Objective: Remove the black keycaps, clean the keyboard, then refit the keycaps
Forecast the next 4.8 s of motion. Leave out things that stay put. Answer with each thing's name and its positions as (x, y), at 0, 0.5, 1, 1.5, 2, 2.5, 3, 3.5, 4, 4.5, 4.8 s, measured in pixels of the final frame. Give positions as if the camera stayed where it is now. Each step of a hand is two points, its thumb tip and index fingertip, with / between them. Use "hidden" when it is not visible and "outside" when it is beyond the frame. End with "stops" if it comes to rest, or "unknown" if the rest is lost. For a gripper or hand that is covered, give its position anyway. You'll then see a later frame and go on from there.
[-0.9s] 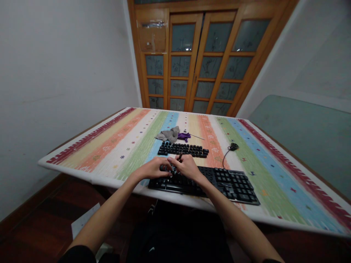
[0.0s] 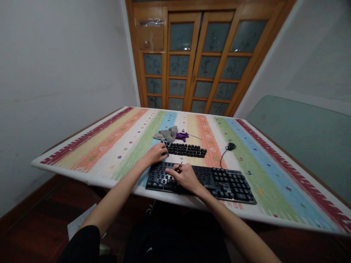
dark keycap puller: (178, 167) (174, 171) (178, 165) (179, 171) (173, 170) (173, 174) (172, 161) (180, 159) (182, 159) (188, 158) (190, 160)
black keycap: hidden hidden hidden hidden hidden hidden hidden (173, 170) (173, 170) (172, 163) (169, 156)
left hand: (166, 155)/(166, 155) (166, 154)/(166, 154) (165, 154)/(166, 154) (165, 155)/(167, 154) (164, 169)/(165, 168) (164, 169)/(164, 169) (163, 168)/(164, 166) (172, 176)/(172, 173) (173, 174)/(174, 173) (172, 166)/(170, 165) (168, 158)/(168, 157)
right hand: (165, 169)/(172, 179) (161, 172)/(170, 181) (165, 166)/(172, 177) (166, 170)/(172, 180) (161, 170)/(168, 180) (160, 174)/(167, 184) (161, 162)/(169, 176) (169, 156)/(175, 169) (171, 159)/(177, 171) (178, 155)/(180, 165) (178, 158)/(182, 168)

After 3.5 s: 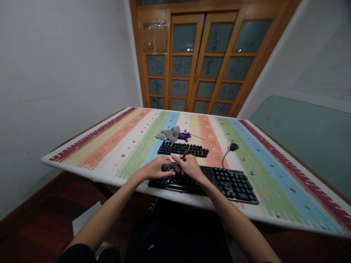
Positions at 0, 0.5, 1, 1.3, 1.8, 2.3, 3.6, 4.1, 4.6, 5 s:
dark keycap puller: (182, 158) (184, 158) (190, 157) (192, 159) (188, 168) (184, 170) (188, 157) (190, 159) (189, 168) (188, 170)
black keycap: (175, 169) (175, 168) (174, 162) (172, 155) (170, 154) hidden hidden hidden hidden hidden
black keycap: hidden hidden hidden hidden hidden hidden (178, 170) (177, 164) (174, 154) hidden
left hand: (174, 174)/(174, 171) (175, 173)/(176, 171) (174, 165)/(172, 164) (170, 157)/(170, 156) (171, 154)/(171, 155) (171, 154)/(171, 154) (177, 175)/(177, 170) (176, 166)/(176, 164) (174, 155)/(174, 154) (175, 155)/(174, 154)
right hand: (172, 155)/(177, 168) (173, 158)/(179, 169) (180, 154)/(182, 164) (180, 157)/(184, 167) (175, 168)/(180, 178) (171, 168)/(178, 179) (177, 154)/(180, 167) (180, 157)/(184, 168) (177, 169)/(183, 179) (176, 169)/(183, 180)

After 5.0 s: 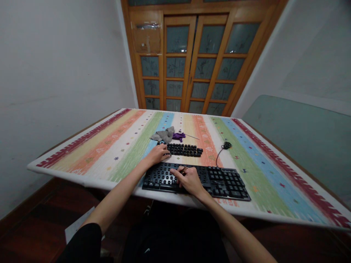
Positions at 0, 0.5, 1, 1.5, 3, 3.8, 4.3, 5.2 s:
dark keycap puller: (182, 171) (181, 171) (181, 171) (181, 171) (185, 168) (172, 171) (179, 160) (189, 162)
black keycap: hidden hidden hidden hidden hidden hidden (175, 174) (174, 163)
left hand: (169, 156)/(169, 155) (170, 155)/(169, 155) (169, 156)/(169, 155) (167, 156)/(168, 155) (169, 158)/(169, 157) (167, 173)/(168, 172) (168, 173)/(169, 171) (173, 165)/(172, 163)
right hand: (170, 170)/(177, 181) (171, 170)/(177, 180) (171, 170)/(177, 181) (170, 170)/(177, 181) (172, 167)/(177, 178) (163, 172)/(171, 180) (168, 160)/(175, 172) (177, 162)/(183, 174)

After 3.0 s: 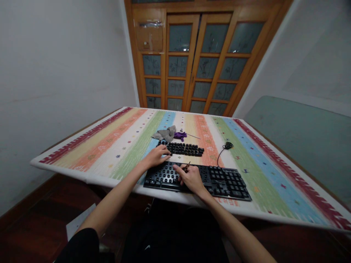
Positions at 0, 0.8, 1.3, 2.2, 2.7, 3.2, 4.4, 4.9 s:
dark keycap puller: (186, 167) (173, 170) (180, 159) (190, 162) (189, 172) (177, 174) (194, 161) (196, 165)
black keycap: hidden hidden (176, 173) (175, 162) (174, 155) hidden hidden hidden
black keycap: hidden hidden hidden hidden hidden hidden (183, 170) (179, 160)
left hand: (170, 157)/(170, 156) (168, 171)/(169, 171) (169, 172)/(170, 170) (174, 164)/(173, 162) (173, 157)/(173, 157) (173, 156)/(172, 156) (185, 176)/(183, 173) (177, 162)/(177, 162)
right hand: (174, 166)/(179, 177) (164, 170)/(172, 179) (169, 158)/(176, 171) (179, 161)/(185, 173) (178, 169)/(183, 182) (167, 174)/(176, 182) (184, 159)/(187, 171) (184, 165)/(189, 176)

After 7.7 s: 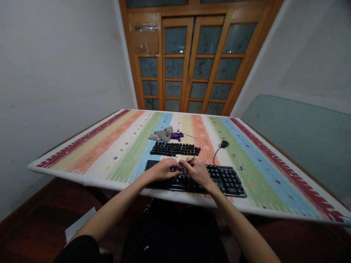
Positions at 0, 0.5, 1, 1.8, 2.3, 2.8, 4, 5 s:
dark keycap puller: (191, 161) (195, 167) (191, 173) (192, 172) (192, 170) (198, 168) (191, 171) (192, 170)
black keycap: (180, 169) (177, 155) hidden hidden hidden hidden hidden hidden
left hand: (181, 174)/(180, 173) (175, 157)/(175, 156) (176, 155)/(174, 156) (176, 156)/(174, 157) (176, 162)/(176, 162) (174, 167)/(174, 165) (176, 155)/(177, 155) (175, 155)/(175, 155)
right hand: (180, 160)/(184, 171) (184, 166)/(189, 177) (179, 171)/(185, 183) (180, 169)/(185, 182) (181, 169)/(185, 180) (186, 166)/(190, 177) (180, 169)/(186, 181) (181, 168)/(187, 180)

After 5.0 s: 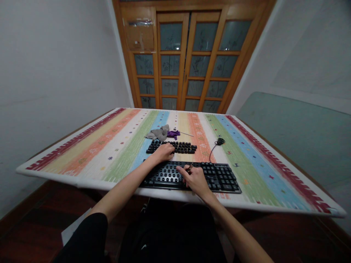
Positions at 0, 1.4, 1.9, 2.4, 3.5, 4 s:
dark keycap puller: (188, 169) (186, 158) (191, 162) (198, 168) (183, 170) (188, 160)
black keycap: hidden (179, 172) (180, 172) (178, 154) hidden hidden
left hand: (172, 154)/(172, 154) (177, 176)/(176, 173) (179, 177)/(180, 175) (176, 157)/(175, 156) stops
right hand: (177, 167)/(183, 179) (176, 157)/(182, 169) (180, 161)/(187, 173) (187, 166)/(192, 177) (173, 169)/(181, 178) (178, 160)/(185, 173)

